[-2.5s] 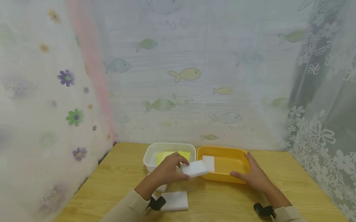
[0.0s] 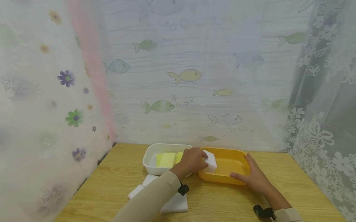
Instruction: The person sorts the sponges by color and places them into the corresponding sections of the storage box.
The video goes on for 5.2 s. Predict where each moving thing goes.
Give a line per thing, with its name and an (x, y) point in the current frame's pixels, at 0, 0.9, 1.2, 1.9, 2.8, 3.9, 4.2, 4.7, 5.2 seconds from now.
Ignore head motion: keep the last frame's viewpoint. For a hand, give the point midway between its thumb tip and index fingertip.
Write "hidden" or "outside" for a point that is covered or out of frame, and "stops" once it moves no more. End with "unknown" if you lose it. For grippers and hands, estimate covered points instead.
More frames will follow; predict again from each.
white sponge: (150, 179) (150, 179) (150, 179) (150, 179) (150, 179) (155, 183) stops
left hand: (207, 162) (205, 160) (203, 159) (189, 163) (159, 166) (148, 177) (149, 179) (148, 182) (149, 182)

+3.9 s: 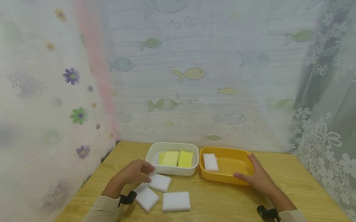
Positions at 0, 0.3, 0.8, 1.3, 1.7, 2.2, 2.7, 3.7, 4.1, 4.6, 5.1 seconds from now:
white sponge: (159, 182) (159, 183) (159, 185) (160, 183) (160, 182) (161, 179) (165, 174) (177, 161) (187, 159) (194, 150) (204, 147)
left hand: (151, 176) (152, 178) (151, 180) (152, 181) (152, 179) (153, 175) (157, 171) (167, 164) (176, 160) (186, 149) (200, 148)

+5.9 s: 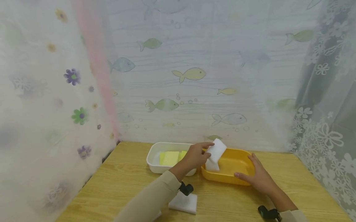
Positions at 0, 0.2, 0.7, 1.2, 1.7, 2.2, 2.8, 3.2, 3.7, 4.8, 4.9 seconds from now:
white sponge: (216, 150) (217, 151) (222, 154) (226, 159) (230, 162) (227, 164) stops
left hand: (211, 149) (214, 150) (219, 155) (224, 161) (226, 165) (225, 166) (224, 168) (224, 166) (215, 162) (156, 181) (153, 184)

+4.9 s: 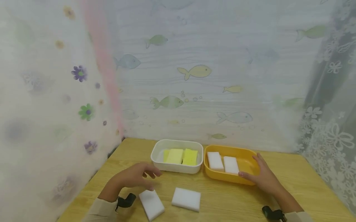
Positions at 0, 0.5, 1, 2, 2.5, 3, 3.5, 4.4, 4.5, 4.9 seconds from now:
white sponge: (152, 204) (152, 204) (155, 196) (160, 191) (163, 194) (174, 197) stops
left hand: (157, 180) (152, 190) (150, 187) (154, 186) (158, 185) (178, 192) (180, 197) (176, 193) stops

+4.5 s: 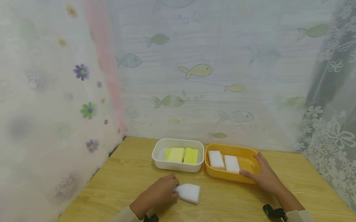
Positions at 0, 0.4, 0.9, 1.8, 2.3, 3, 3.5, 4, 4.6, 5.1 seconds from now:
white sponge: (188, 192) (189, 191) (192, 185) (204, 172) (208, 156) (218, 146) (222, 147) (229, 151) (232, 155) (233, 158)
left hand: (176, 191) (177, 193) (181, 189) (192, 172) (200, 160) (209, 153) (217, 155) (223, 157) (226, 158) (227, 161)

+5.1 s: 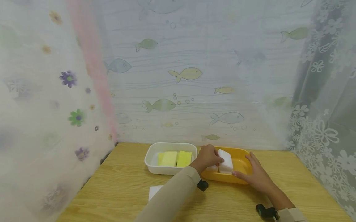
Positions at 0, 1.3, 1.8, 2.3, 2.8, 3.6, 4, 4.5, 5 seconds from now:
white sponge: (155, 191) (155, 191) (155, 191) (155, 191) (155, 191) (162, 194) (162, 194) (163, 197) (164, 197)
left hand: (220, 162) (207, 160) (193, 166) (175, 177) (166, 180) (162, 186) (162, 188) stops

